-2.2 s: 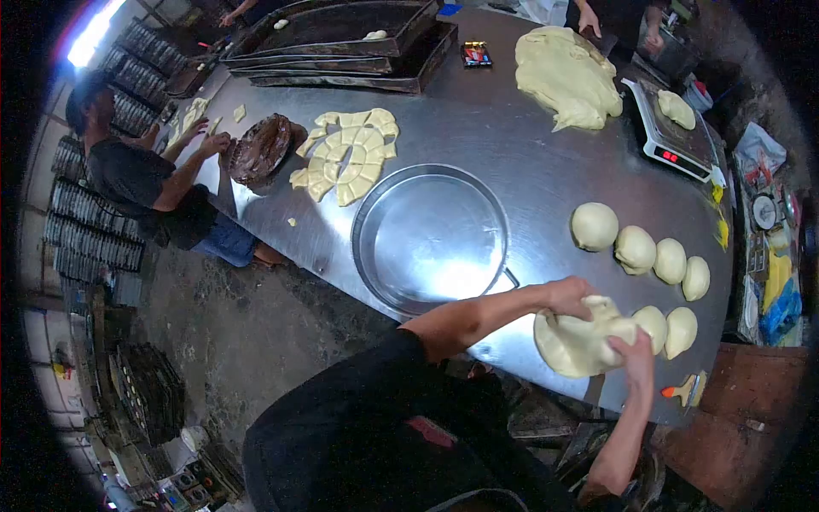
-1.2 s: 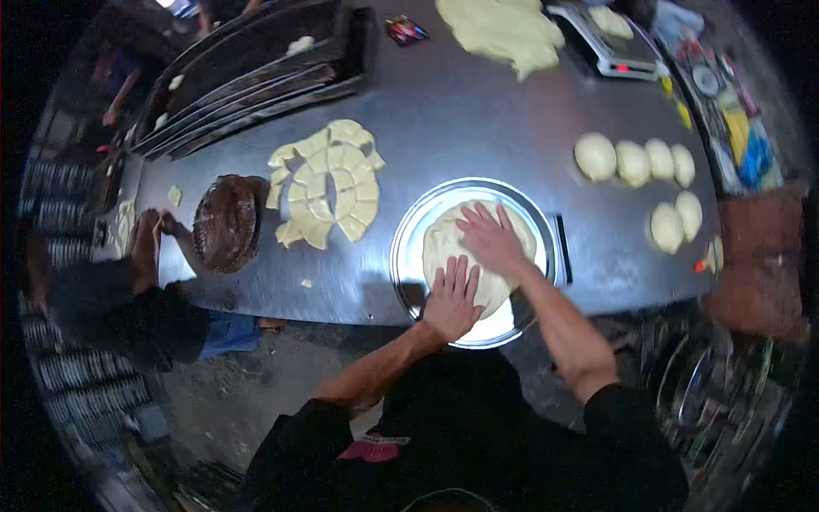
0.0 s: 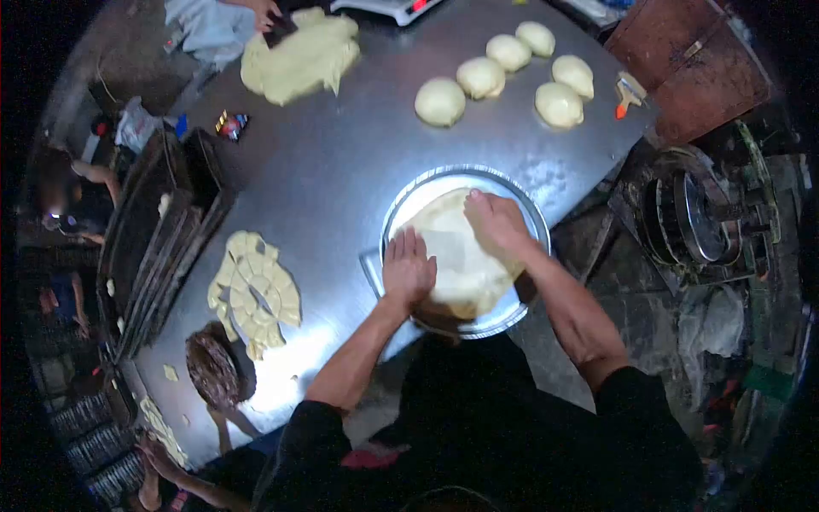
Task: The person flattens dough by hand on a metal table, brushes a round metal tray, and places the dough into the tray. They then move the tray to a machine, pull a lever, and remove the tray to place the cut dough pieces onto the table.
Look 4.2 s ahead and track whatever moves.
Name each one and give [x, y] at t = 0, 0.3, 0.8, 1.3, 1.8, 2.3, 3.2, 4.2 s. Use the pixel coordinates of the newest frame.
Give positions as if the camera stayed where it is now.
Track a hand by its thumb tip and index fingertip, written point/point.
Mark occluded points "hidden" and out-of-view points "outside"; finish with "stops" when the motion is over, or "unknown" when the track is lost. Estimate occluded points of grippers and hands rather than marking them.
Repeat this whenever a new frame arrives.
round metal tray with handle: [465, 251] [463, 230] [452, 238] [435, 252] [428, 287] [446, 294] [451, 270] [456, 278]
large portion of pale dough: [463, 253] [463, 229] [451, 236] [437, 248] [428, 284] [447, 293] [451, 268] [455, 277]
left hand: [436, 262]/[417, 233] [449, 229]/[426, 195] [444, 231]/[430, 197] [420, 248]/[388, 223] [409, 292]/[383, 268] [445, 270]/[438, 237] [430, 256]/[412, 226] [447, 256]/[433, 228]
right hand: [466, 210]/[468, 195] [453, 207]/[446, 179] [436, 191]/[439, 179] [431, 215]/[425, 193] [410, 259]/[415, 228] [452, 266]/[457, 234] [450, 224]/[447, 201] [466, 246]/[467, 215]

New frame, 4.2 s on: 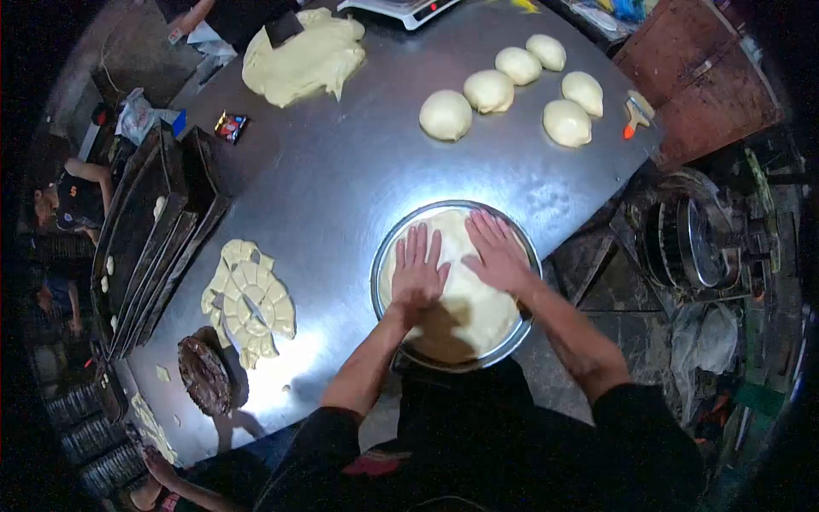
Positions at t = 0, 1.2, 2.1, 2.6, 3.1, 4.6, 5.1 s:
round metal tray with handle: [456, 285] [445, 298] [442, 279] [455, 290] [462, 276] [466, 282] [457, 258]
large portion of pale dough: [454, 284] [443, 297] [442, 277] [453, 287] [461, 277] [465, 281] [449, 253]
left hand: [447, 262]/[433, 232] [378, 264]/[377, 245] [427, 250]/[408, 218] [446, 261]/[431, 228] [399, 232]/[398, 208] [457, 243]/[457, 221] [500, 281]/[512, 258]
right hand: [467, 253]/[470, 221] [404, 282]/[402, 245] [447, 249]/[452, 210] [463, 252]/[474, 221] [423, 261]/[424, 229] [470, 245]/[478, 214] [522, 202]/[527, 185]

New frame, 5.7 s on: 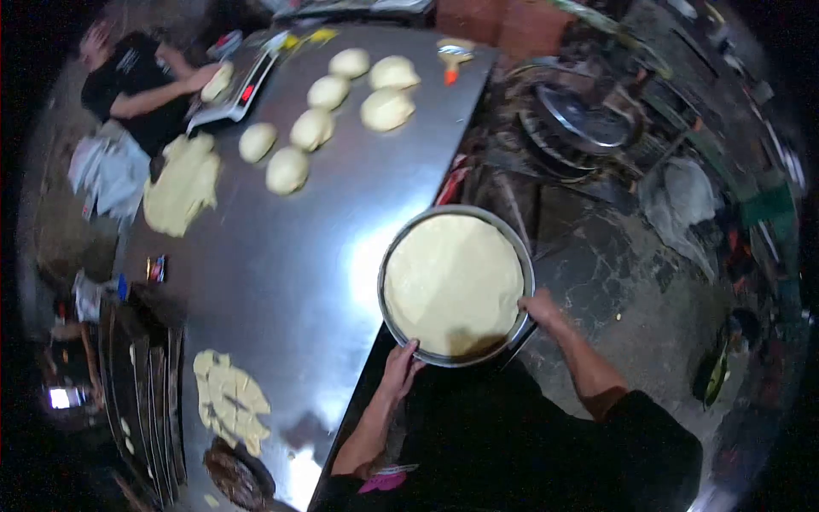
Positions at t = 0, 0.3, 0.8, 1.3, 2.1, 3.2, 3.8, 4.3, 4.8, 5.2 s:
round metal tray with handle: [456, 285] [544, 227] [555, 139] [551, 135] [551, 135] [551, 135] [551, 135] [551, 135] [551, 135] [570, 155]
large portion of pale dough: [454, 284] [543, 227] [553, 151] hidden hidden hidden hidden hidden hidden [577, 158]
long metal press lever: hidden hidden outside outside [599, 138] [574, 150] [597, 150] [595, 65] [585, 6] outside
left hand: [414, 340]/[422, 335] [504, 247]/[502, 233] [535, 170]/[534, 174] outside [615, 222]/[615, 221] [593, 244]/[591, 240] [595, 237]/[602, 235] unknown
right hand: [521, 302]/[525, 304] [579, 271]/[575, 273] [590, 158]/[592, 165] unknown

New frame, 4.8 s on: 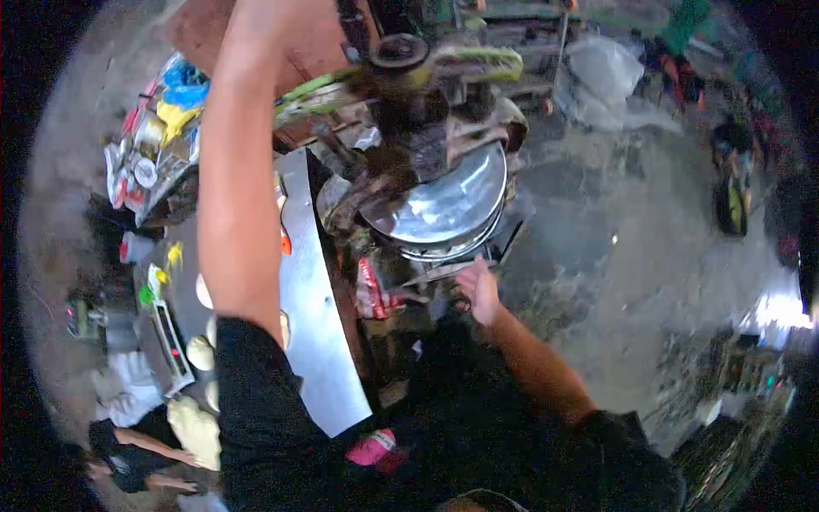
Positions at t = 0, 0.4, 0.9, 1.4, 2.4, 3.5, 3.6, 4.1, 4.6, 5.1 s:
round metal tray with handle: [450, 236] [478, 239] [697, 186] [732, 333] outside outside outside outside outside outside
large portion of pale dough: hidden [492, 245] [703, 182] [741, 340] hidden hidden hidden outside outside outside
long metal press lever: [352, 23] outside outside hidden hidden hidden hidden hidden hidden hidden
left hand: outside [399, 276]/[409, 281] [689, 139]/[687, 154] [744, 297]/[738, 306] outside outside outside outside outside outside
right hand: [479, 255]/[465, 265] [562, 266]/[543, 282] [721, 240]/[711, 233] [730, 384]/[728, 375] unknown

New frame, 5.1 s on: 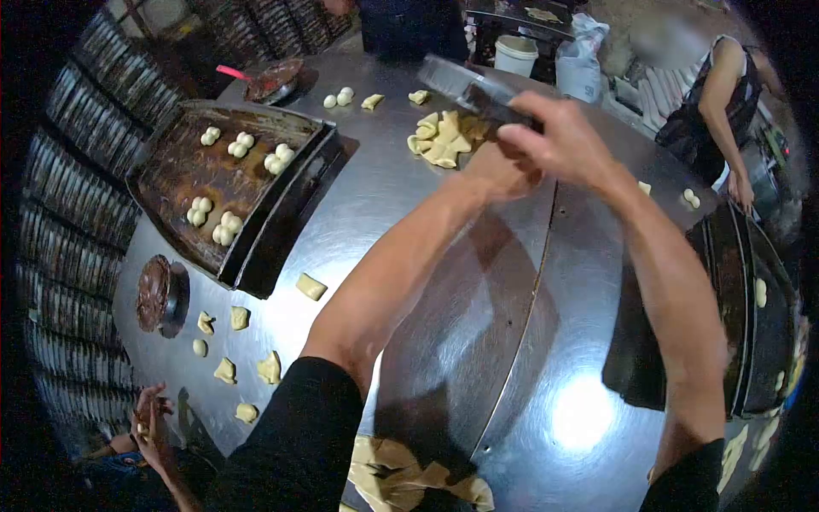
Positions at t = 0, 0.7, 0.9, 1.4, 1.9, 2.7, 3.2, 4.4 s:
round metal tray with handle: [476, 92] [464, 78] [459, 87] [488, 68] [532, 25] outside [710, 412] [772, 380]
large portion of pale dough: [448, 136] [452, 120] [452, 127] [468, 118] stops
left hand: [536, 169]/[546, 155] [529, 121]/[537, 107] [529, 134]/[537, 122] [564, 330]/[574, 311] [438, 452]/[454, 421] [523, 329]/[523, 254] [457, 214]/[459, 183] [635, 317]/[623, 285]
right hand: [506, 128]/[510, 108] [524, 118]/[527, 95] [523, 127]/[532, 101] [549, 95]/[557, 74] [571, 89]/[582, 90] unknown

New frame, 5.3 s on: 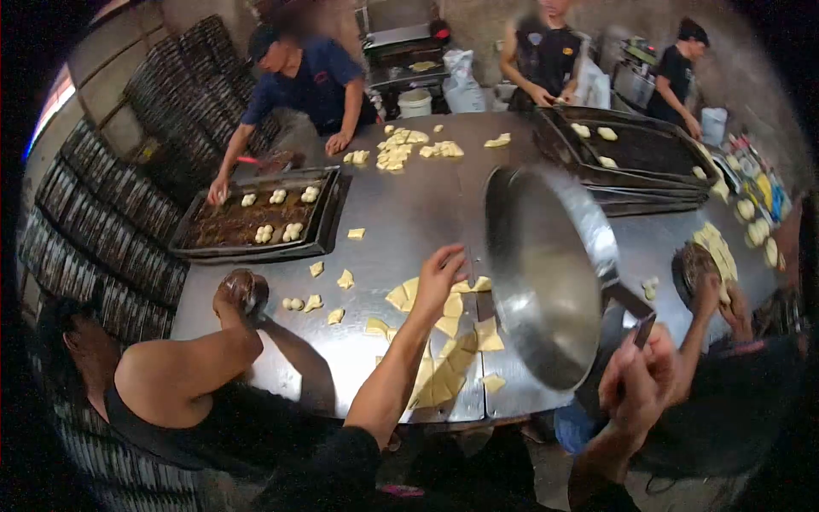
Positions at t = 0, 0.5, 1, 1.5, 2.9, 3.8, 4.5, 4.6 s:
round metal tray with handle: [550, 275] outside hidden hidden [750, 265] [755, 263] [762, 255] [762, 251]
left hand: [460, 258]/[463, 249] [537, 439]/[526, 446] [679, 492]/[672, 500] [767, 409]/[762, 413] [752, 255]/[749, 253] [753, 258]/[748, 257] [751, 247]/[748, 246] [752, 245]/[749, 243]
right hand: [626, 345]/[624, 354] outside unknown

